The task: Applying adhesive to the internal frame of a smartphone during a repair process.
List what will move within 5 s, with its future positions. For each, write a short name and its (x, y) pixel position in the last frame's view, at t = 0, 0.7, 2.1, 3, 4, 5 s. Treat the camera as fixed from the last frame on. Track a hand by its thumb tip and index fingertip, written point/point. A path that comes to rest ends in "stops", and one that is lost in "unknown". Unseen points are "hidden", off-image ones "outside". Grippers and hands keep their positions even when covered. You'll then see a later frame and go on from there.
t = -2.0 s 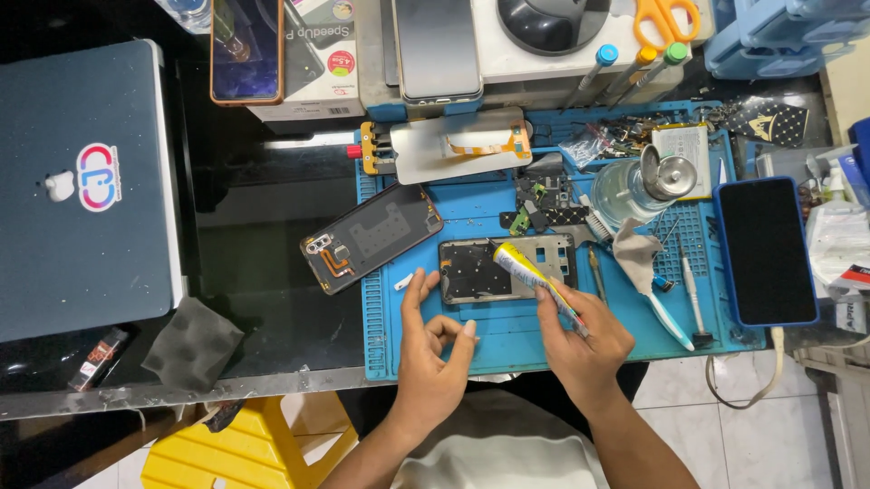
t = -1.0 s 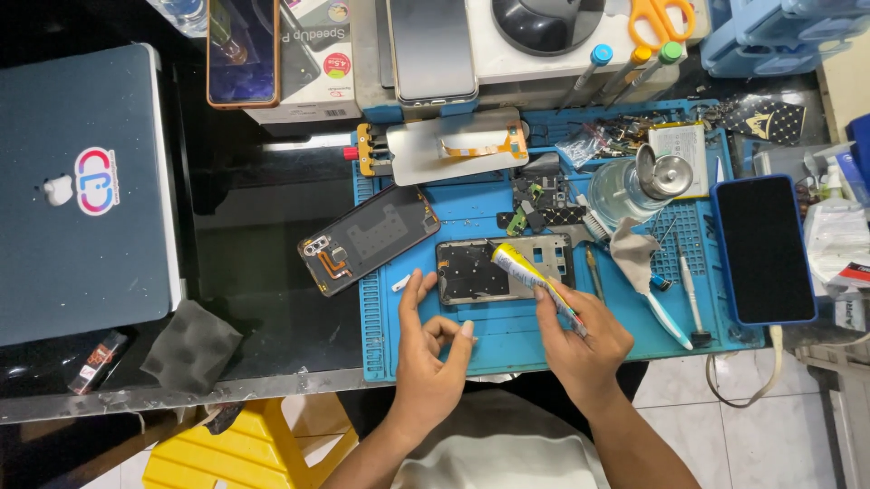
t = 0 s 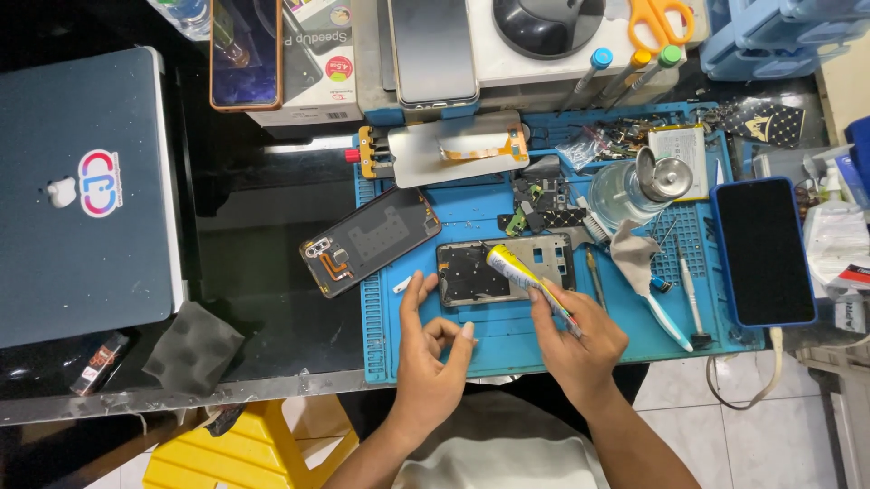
right hand: (532, 293)/(546, 284) (537, 292)/(552, 285) (542, 292)/(556, 288) (547, 292)/(561, 287) (548, 292)/(564, 287) (552, 292)/(569, 288)

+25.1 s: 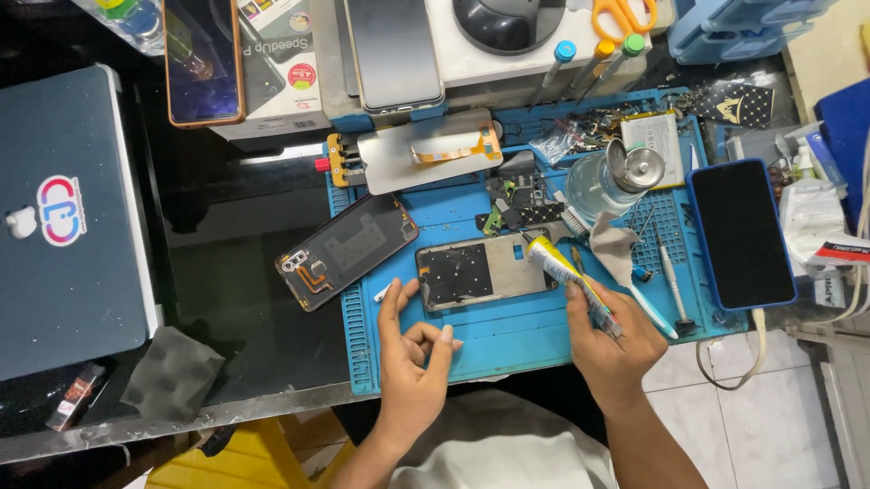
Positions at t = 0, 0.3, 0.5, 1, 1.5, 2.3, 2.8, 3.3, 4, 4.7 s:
yellow and white glue tube: (572, 281) (578, 281) (573, 281) (580, 280) (580, 282) (577, 281) (580, 281) (585, 280) stops
right hand: (572, 286)/(589, 282) (577, 285)/(595, 281) (573, 287)/(592, 281) (581, 285)/(599, 282) (581, 285)/(599, 282) (577, 286)/(596, 282) (579, 286)/(599, 282) (586, 285)/(607, 282) stops

